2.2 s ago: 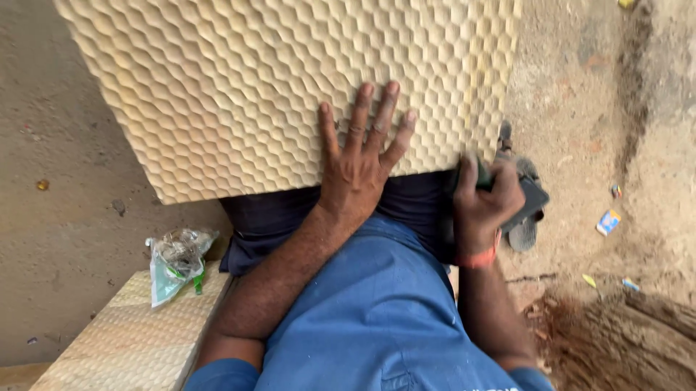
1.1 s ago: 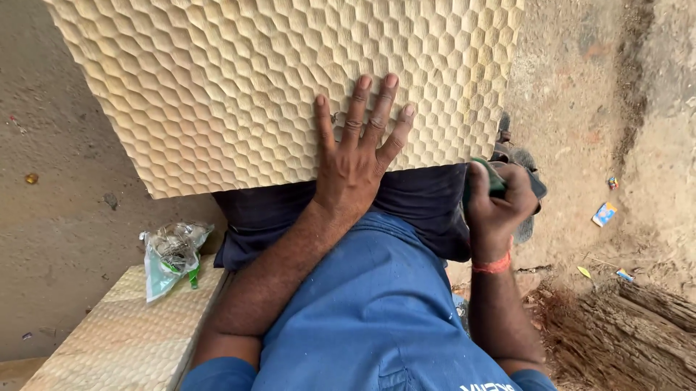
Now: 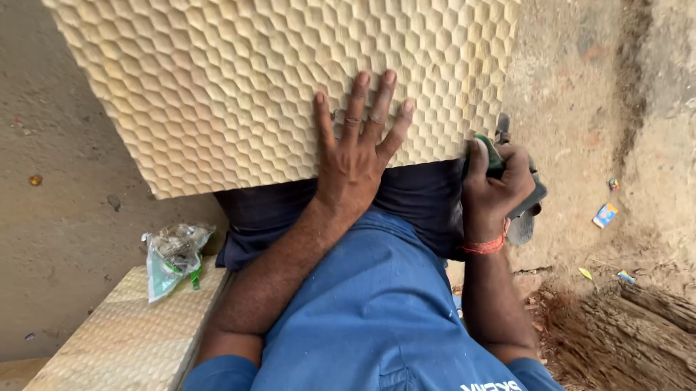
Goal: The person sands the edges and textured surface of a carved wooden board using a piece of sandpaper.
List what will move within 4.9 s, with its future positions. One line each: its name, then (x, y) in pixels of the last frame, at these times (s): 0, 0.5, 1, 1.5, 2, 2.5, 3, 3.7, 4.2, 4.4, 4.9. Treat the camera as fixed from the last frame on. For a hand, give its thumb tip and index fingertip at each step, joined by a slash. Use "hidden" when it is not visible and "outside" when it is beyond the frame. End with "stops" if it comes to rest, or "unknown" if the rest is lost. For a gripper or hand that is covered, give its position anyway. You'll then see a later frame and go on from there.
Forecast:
honeycomb-carved wooden board: (300, 72) (297, 59) (295, 66) (292, 64) (294, 65) (289, 65) (292, 71) (291, 63) (292, 74) (284, 68) (302, 64)
green sandpaper: (487, 157) (477, 178) (496, 158) (492, 169) (496, 160) (496, 160) (496, 178) (485, 173) (482, 176) (483, 168) (492, 191)
right hand: (476, 143)/(491, 165) (470, 161)/(483, 173) (486, 143)/(496, 160) (484, 148)/(493, 168) (487, 140)/(499, 160) (485, 145)/(497, 162) (498, 157)/(512, 178) (497, 145)/(501, 160) (497, 146)/(499, 159) (495, 141)/(497, 151) (513, 162)/(507, 163)

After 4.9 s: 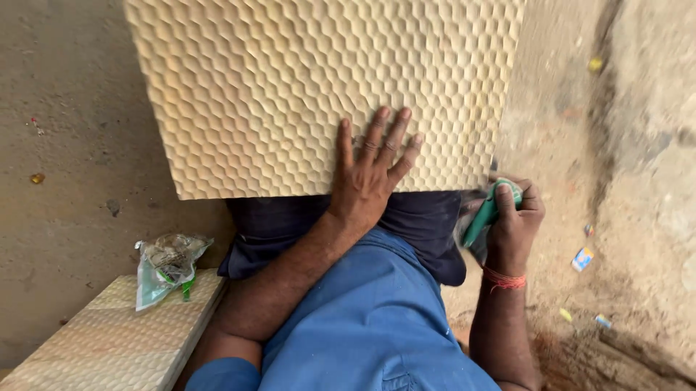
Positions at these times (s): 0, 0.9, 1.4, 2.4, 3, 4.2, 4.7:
honeycomb-carved wooden board: (328, 87) (329, 103) (327, 112) (335, 105) (342, 115) (324, 121) (332, 117)
green sandpaper: (486, 210) (479, 195) (488, 201) (492, 200) (480, 194) (457, 196) (424, 178)
left hand: (390, 165)/(420, 134) (218, 131)/(137, 125) (189, 146)/(183, 153) (204, 152)/(202, 151) (222, 141)/(210, 146) (412, 199)/(406, 136) (411, 193)/(399, 129)
right hand: (504, 184)/(499, 186) (483, 163)/(481, 174) (493, 170)/(489, 178) (498, 168)/(499, 180) (484, 164)/(484, 171) (441, 176)/(447, 175) (408, 175)/(421, 171)

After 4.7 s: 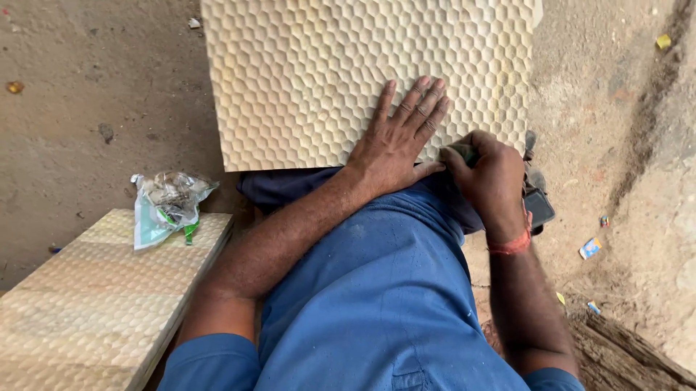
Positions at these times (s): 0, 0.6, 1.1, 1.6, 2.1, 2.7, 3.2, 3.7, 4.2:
green sandpaper: (461, 155) (457, 156) (456, 152) (469, 139) (462, 130) (461, 136) (462, 133) (484, 143) (465, 135)
right hand: (444, 149)/(458, 147) (436, 152)/(455, 149) (436, 146)/(456, 148) (450, 132)/(464, 136) (443, 129)/(464, 129) (442, 132)/(464, 135) (444, 135)/(466, 141) (466, 131)/(479, 134) (446, 137)/(466, 140)

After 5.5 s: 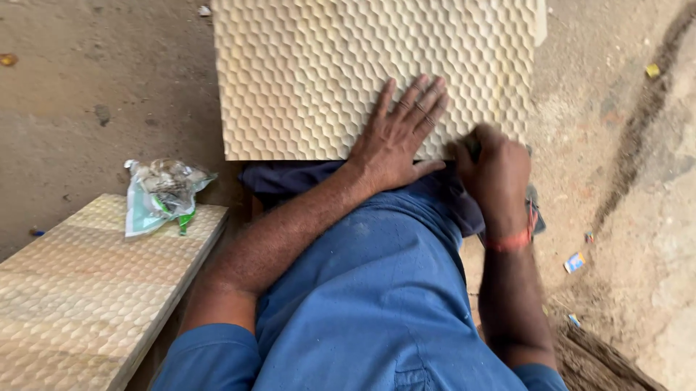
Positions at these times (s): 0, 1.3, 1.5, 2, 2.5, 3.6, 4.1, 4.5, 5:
green sandpaper: (470, 147) (460, 157) (460, 147) (462, 158) (484, 149) (484, 157) (472, 148) (470, 156) (481, 167)
right hand: (449, 144)/(470, 148) (440, 149)/(460, 154) (442, 147)/(461, 149) (443, 155)/(464, 156) (460, 147)/(479, 148) (462, 150)/(486, 155) (454, 147)/(474, 153) (451, 150)/(474, 155) (466, 152)/(484, 158)

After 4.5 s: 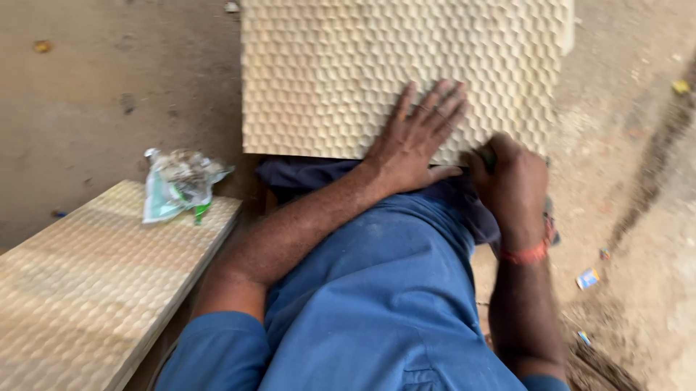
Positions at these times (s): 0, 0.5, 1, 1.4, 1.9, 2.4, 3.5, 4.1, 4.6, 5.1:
honeycomb-carved wooden board: (402, 65) (399, 64) (388, 60) (383, 60) (382, 62) (384, 61) (380, 73) (383, 69) stops
green sandpaper: (484, 159) (495, 170) (565, 156) (545, 172) (554, 163) (549, 176) (541, 175) (545, 172) (551, 183) (540, 168)
left hand: (458, 170)/(462, 98) (462, 173)/(464, 100) (456, 164)/(466, 138) (455, 169)/(459, 134) (464, 179)/(482, 104) (467, 171)/(475, 96) (466, 171)/(471, 95) (470, 173)/(475, 94) (472, 172)/(475, 92) (463, 173)/(471, 93)
right hand: (465, 152)/(488, 158) (480, 154)/(498, 161) (548, 144)/(558, 151) (496, 171)/(489, 147) (485, 165)/(468, 140) (479, 179)/(460, 152) (469, 171)/(461, 146) (471, 169)/(464, 145) (470, 175)/(466, 151) (459, 163)/(456, 135)

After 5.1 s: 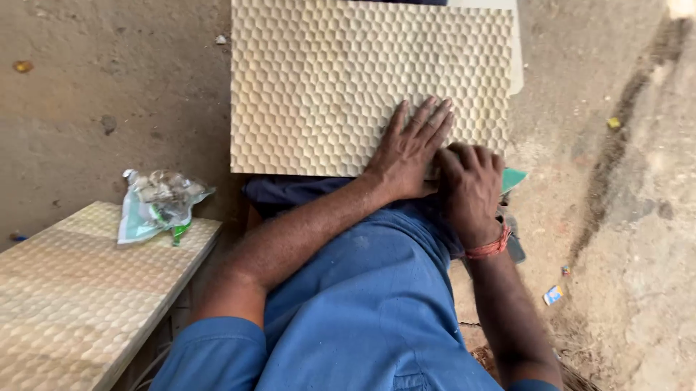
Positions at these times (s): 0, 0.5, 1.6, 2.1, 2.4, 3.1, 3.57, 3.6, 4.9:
green sandpaper: (509, 178) (514, 183) (510, 173) (514, 185) (513, 189) (528, 183) (528, 175) stops
left hand: (440, 185)/(446, 111) (445, 184)/(443, 106) (442, 180)/(442, 106) (447, 182)/(446, 103) (448, 191)/(436, 100) (445, 188)/(430, 103) stops
right hand: (437, 174)/(434, 148) (447, 178)/(440, 159) (446, 172)/(436, 149) (446, 176)/(441, 155) (443, 181)/(443, 153) (465, 171)/(458, 151) (458, 169)/(454, 149) (458, 164)/(454, 145) (463, 174)/(454, 151)

